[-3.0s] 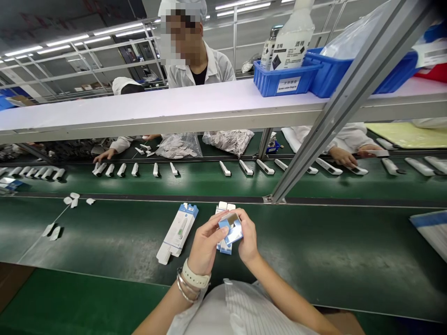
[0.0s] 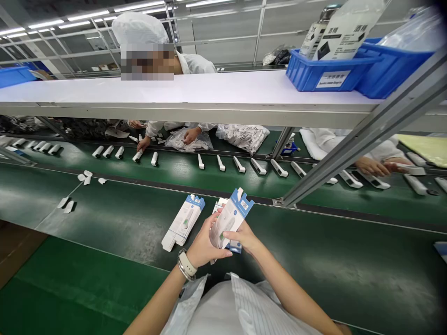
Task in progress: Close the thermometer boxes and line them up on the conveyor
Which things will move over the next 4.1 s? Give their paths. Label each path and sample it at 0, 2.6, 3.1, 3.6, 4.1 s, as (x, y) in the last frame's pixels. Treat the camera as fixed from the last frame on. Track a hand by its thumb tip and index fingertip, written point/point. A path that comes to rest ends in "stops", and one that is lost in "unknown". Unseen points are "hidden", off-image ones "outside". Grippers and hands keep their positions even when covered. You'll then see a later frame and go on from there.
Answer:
white and blue thermometer box: (230, 219) hidden hidden (235, 233) (233, 228)

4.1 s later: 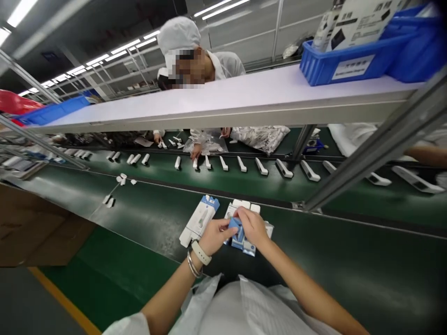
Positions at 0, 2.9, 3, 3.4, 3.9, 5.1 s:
white and blue thermometer box: (200, 220) (213, 217) (216, 222) (221, 215) (213, 227) (218, 233)
left hand: (240, 230)/(243, 230) (208, 241)/(210, 214) (210, 235)/(213, 217) (213, 231)/(210, 212) (199, 225)/(212, 215) (212, 234)/(217, 224)
right hand: (241, 213)/(236, 222) (207, 217)/(213, 212) (210, 214)/(215, 212) (221, 210)/(222, 203) (208, 228)/(214, 213) (220, 225)/(219, 204)

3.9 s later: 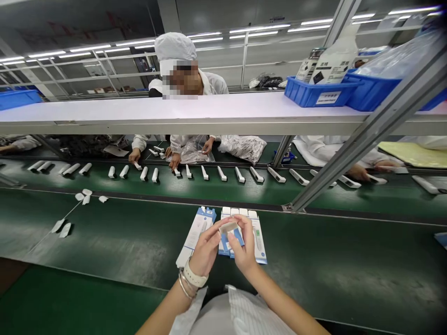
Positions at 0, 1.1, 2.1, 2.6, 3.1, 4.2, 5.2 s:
white and blue thermometer box: (230, 234) (236, 240) (276, 236) (262, 218) (262, 218) (262, 218) hidden
white and blue thermometer box: (196, 234) (196, 234) (196, 234) (212, 227) (236, 217) (274, 236) (279, 248)
left hand: (221, 233)/(228, 221) (236, 241)/(237, 229) (261, 248)/(258, 244) unknown
right hand: (231, 234)/(233, 217) (243, 229)/(239, 207) (276, 233)/(277, 228) unknown

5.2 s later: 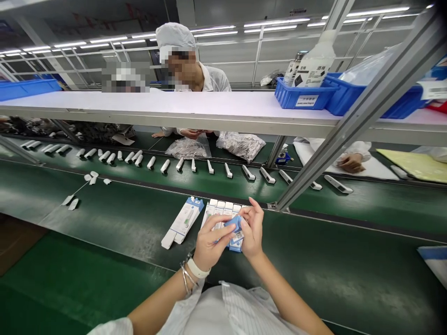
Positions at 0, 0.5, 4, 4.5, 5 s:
white and blue thermometer box: (234, 230) (186, 255) hidden hidden hidden
white and blue thermometer box: (184, 221) (184, 221) hidden hidden (175, 206)
left hand: (233, 234)/(236, 225) (193, 250)/(197, 237) unknown
right hand: (243, 219)/(249, 199) (197, 231)/(193, 210) unknown

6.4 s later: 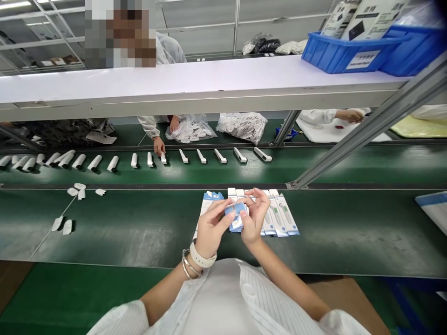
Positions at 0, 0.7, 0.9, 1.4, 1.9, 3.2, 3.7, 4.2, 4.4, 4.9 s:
white and blue thermometer box: (236, 215) (247, 221) (247, 221) (274, 214) (296, 212) (316, 215) stops
white and blue thermometer box: (207, 208) (207, 208) (207, 208) (207, 208) (207, 208) (258, 207) (278, 219) (290, 222) (293, 224) (289, 224)
left hand: (233, 217)/(233, 202) (247, 220)/(250, 212) (248, 218)/(251, 212) (266, 228)/(260, 216) (234, 207)/(230, 205) (257, 225)/(251, 207) (278, 223)/(278, 206) (295, 225)/(295, 210) (295, 234)/(307, 225) (295, 225)/(294, 212)
right hand: (244, 210)/(255, 192) (255, 212)/(258, 190) (258, 211)/(262, 191) (293, 216)/(308, 209) (304, 207)/(301, 206) (279, 206)/(266, 195) (287, 216)/(288, 204) (307, 218)/(325, 196) (311, 219)/(324, 193) (303, 216)/(313, 190)

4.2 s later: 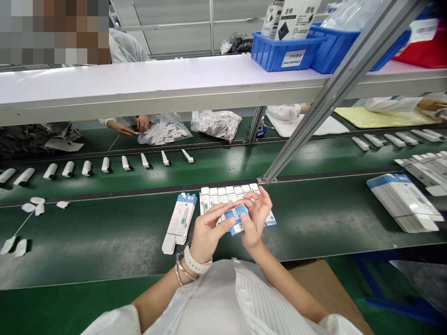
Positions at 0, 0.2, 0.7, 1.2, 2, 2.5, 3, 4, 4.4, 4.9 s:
white and blue thermometer box: (237, 219) (238, 221) (236, 220) (234, 217) (223, 194) stops
white and blue thermometer box: (180, 221) (180, 221) (180, 221) (180, 221) (181, 215) (210, 209) (216, 207) (220, 223) stops
left hand: (234, 221)/(234, 206) (235, 230)/(239, 221) (237, 221)/(239, 208) (242, 227)/(237, 203) (190, 226)/(176, 217) (214, 242)/(202, 208) (212, 227)/(209, 213) (223, 219)/(224, 206) (226, 233)/(226, 221) (224, 221)/(222, 210)
right hand: (243, 213)/(260, 190) (247, 214)/(259, 188) (245, 211)/(252, 186) (245, 206)/(248, 183) (238, 201)/(247, 189) (216, 224)/(207, 202) (222, 206)/(216, 199) (229, 214)/(237, 192) (231, 215)/(234, 190) (232, 208)/(229, 188)

